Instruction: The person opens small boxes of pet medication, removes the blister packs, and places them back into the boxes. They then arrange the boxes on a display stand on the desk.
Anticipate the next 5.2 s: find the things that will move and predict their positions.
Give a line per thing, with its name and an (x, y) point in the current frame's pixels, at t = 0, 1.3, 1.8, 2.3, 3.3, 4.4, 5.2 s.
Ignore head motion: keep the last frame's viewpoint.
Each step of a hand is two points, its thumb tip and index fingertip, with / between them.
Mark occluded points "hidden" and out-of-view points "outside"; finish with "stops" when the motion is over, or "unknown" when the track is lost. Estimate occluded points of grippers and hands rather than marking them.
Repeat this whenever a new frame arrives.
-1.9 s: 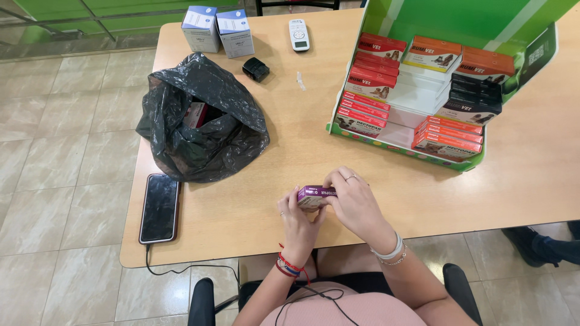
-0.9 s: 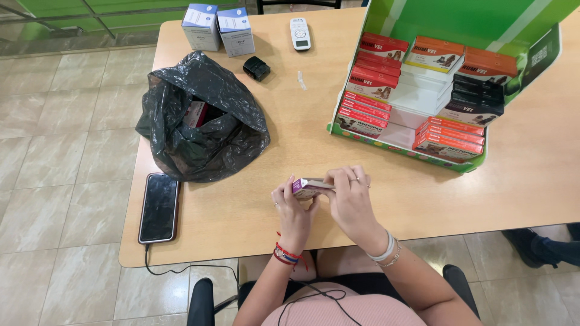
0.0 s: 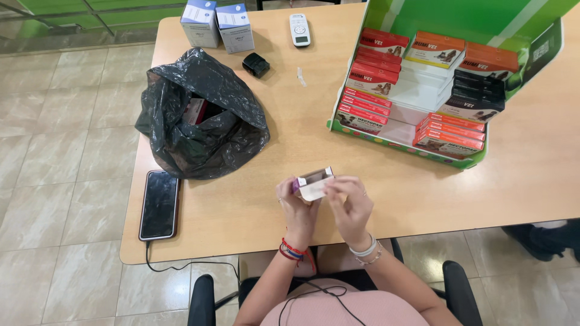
purple and white Hectopar cat medication box: (314, 185) (313, 185) (313, 184) (317, 187) (302, 164) (279, 150) (352, 151)
white plastic blister tray: hidden hidden hidden hidden hidden (343, 173) (405, 185)
small pink pipette: hidden hidden hidden hidden hidden (359, 192) (419, 210)
left hand: (318, 191)/(292, 179) (302, 180)/(293, 181) (291, 181)/(296, 181) (300, 185)/(306, 178) (288, 164)/(276, 146) (262, 150)/(250, 135) (346, 147)/(345, 121)
right hand: (331, 188)/(328, 183) (332, 170)/(333, 179) (330, 172)/(330, 176) (335, 171)/(333, 175) (338, 167)/(326, 169) (361, 180)/(363, 173) (425, 197)/(426, 191)

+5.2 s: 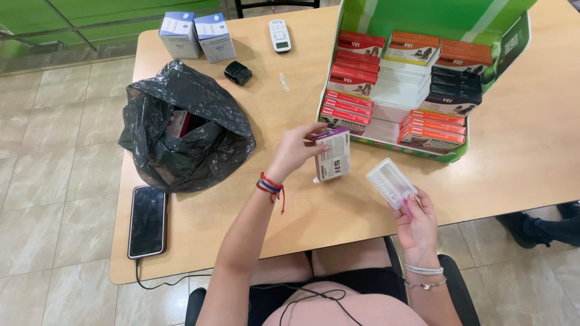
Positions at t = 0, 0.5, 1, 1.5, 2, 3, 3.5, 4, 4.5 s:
purple and white Hectopar cat medication box: (333, 155) (356, 176) (346, 179) (346, 179) (346, 179) (346, 179) (344, 178) (337, 182) (340, 182)
white plastic blister tray: (391, 183) (423, 178) (354, 169) (278, 184) (268, 175) (277, 187) stops
small pink pipette: (406, 207) (430, 205) (368, 191) hidden hidden (316, 183) stops
left hand: (329, 150)/(327, 124) (353, 200)/(360, 199) (334, 188)/(329, 173) (265, 196)/(260, 193) (263, 195)/(265, 192) (277, 209)/(276, 207) (278, 210)/(276, 205) (278, 210)/(276, 199) (286, 214)/(268, 184)
right hand: (411, 194)/(412, 188) (443, 195)/(447, 189) (375, 178)/(377, 171) (315, 195)/(316, 187) (321, 191)/(314, 188) (317, 176)/(309, 176) (336, 179)/(342, 148) (332, 212)/(350, 170) (335, 214)/(358, 170)

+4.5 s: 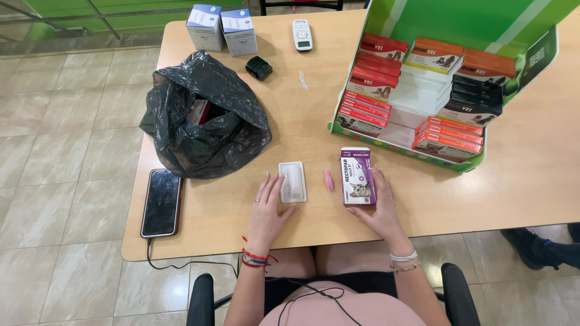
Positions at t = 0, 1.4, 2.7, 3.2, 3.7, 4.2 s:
purple and white Hectopar cat medication box: (357, 177) (337, 170) stops
white plastic blister tray: (292, 182) (271, 174) (273, 186) (281, 193) (288, 197) (304, 186)
small pink pipette: (329, 181) (327, 169) (272, 182) (277, 189) (284, 195) (299, 187)
left hand: (298, 207)/(283, 176) (266, 181)/(278, 149) (251, 207)/(281, 166) (255, 220)/(289, 169) (257, 228)/(284, 170) (284, 208)/(286, 185)
right hand: (346, 211)/(373, 169) (323, 184)/(346, 152) (275, 185)/(281, 168) (284, 193)/(285, 177) (293, 195)/(301, 178) (313, 175)/(321, 156)

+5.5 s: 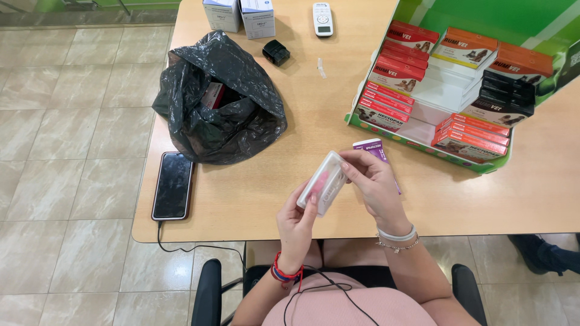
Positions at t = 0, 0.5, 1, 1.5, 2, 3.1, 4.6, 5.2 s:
purple and white Hectopar cat medication box: (374, 156) (372, 163) (367, 169) (364, 188) (358, 198) (354, 197) (349, 205) (342, 205)
white plastic blister tray: (323, 183) (313, 182) (302, 175) (311, 178) (318, 184) hidden hidden hidden
small pink pipette: (319, 184) (309, 180) (301, 172) (313, 174) (319, 180) hidden hidden hidden
left hand: (315, 197)/(314, 182) (304, 190)/(302, 184) (295, 179)/(290, 169) (304, 178)/(303, 167) (309, 180)/(314, 172) (338, 175)/(334, 170) (342, 207)/(329, 186) (331, 205)/(320, 180)
right hand: (342, 165)/(339, 156) (361, 164)/(381, 147) (355, 194)/(363, 144) (344, 208)/(367, 176) (335, 210)/(356, 188) (336, 213)/(350, 182) (359, 203)/(384, 178) (376, 194)/(385, 155)

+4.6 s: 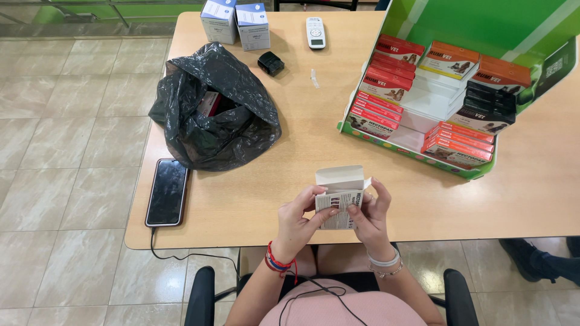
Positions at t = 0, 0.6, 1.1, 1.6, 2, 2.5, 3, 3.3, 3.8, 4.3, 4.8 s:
purple and white Hectopar cat medication box: (339, 203) (331, 199) (331, 202) (331, 205) (325, 207) (331, 187) (336, 193) (365, 173) (369, 181) (438, 95) (435, 89)
left hand: (335, 210)/(322, 190) (325, 208)/(313, 184) (325, 210)/(305, 183) (326, 211)/(311, 181) (320, 210)/(313, 196) (307, 225)/(281, 157) (320, 178)/(318, 160) (344, 167)/(336, 155) (351, 179)/(342, 167) (338, 170)/(333, 159) (374, 147)/(380, 135)
right hand: (352, 208)/(375, 182) (367, 197)/(375, 159) (349, 193)/(349, 177) (349, 186)/(348, 181) (339, 207)/(337, 196) (345, 218)/(348, 226) (364, 217)/(362, 229) (395, 190)/(414, 161) (375, 183)/(381, 159) (454, 94)/(454, 84) (444, 92)/(453, 77)

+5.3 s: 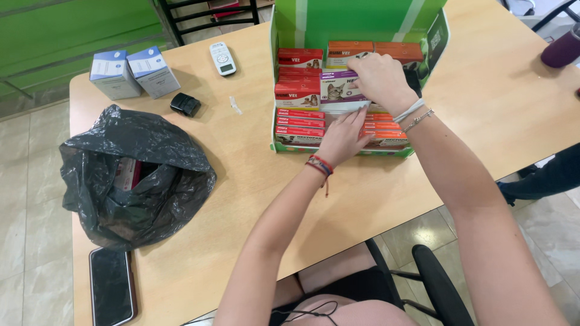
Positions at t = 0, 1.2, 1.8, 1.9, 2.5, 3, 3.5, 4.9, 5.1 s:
purple and white Hectopar cat medication box: (343, 88) (342, 93) (351, 78) (354, 75) (332, 82) (343, 78) (334, 103) (350, 148) (338, 151)
left hand: (374, 134)/(366, 105) (366, 134)/(371, 107) (304, 93)/(304, 90) (297, 89)/(304, 90) (294, 103)/(301, 84) (291, 101)/(304, 80) (302, 123)/(306, 104) (290, 146)/(282, 111) (290, 144)/(277, 110)
right hand: (350, 85)/(358, 72) (351, 90)/(348, 74) (359, 78)/(364, 63) (365, 78)/(370, 62) (343, 86)/(345, 72) (363, 73)/(346, 62) (344, 108)/(341, 89) (355, 154)/(367, 138) (343, 157)/(353, 141)

